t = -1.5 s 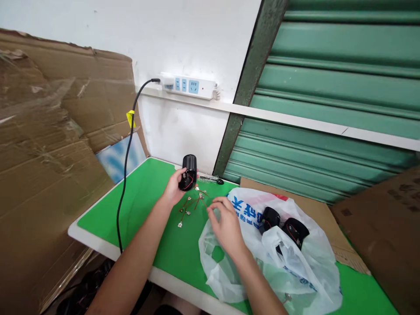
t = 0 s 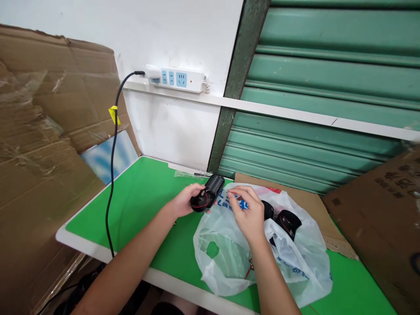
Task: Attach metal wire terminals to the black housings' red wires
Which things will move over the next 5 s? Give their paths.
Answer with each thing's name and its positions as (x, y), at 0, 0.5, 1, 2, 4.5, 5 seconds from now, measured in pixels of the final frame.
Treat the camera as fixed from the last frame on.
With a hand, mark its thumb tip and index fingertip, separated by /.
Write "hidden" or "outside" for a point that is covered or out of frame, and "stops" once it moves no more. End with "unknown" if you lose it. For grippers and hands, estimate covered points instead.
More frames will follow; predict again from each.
black plastic housing with red wires: (207, 193) (214, 198) (214, 199) (214, 201) hidden hidden
left hand: (205, 188)/(217, 189) (214, 194)/(217, 193) (215, 196)/(216, 196) (218, 200)/(219, 196) unknown
right hand: (230, 194)/(227, 194) (223, 198)/(220, 198) (222, 197)/(220, 198) (218, 203)/(221, 187) (225, 204)/(222, 193) (294, 203)/(293, 195)

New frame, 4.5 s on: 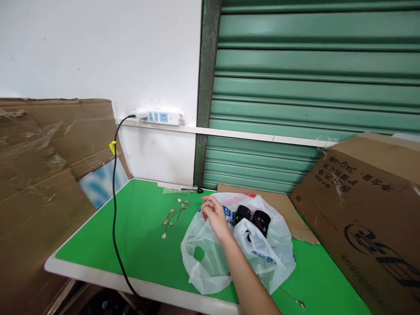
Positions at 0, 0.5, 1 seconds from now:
right hand: (204, 208)/(202, 200) (256, 200)/(257, 194) (262, 209)/(258, 207)

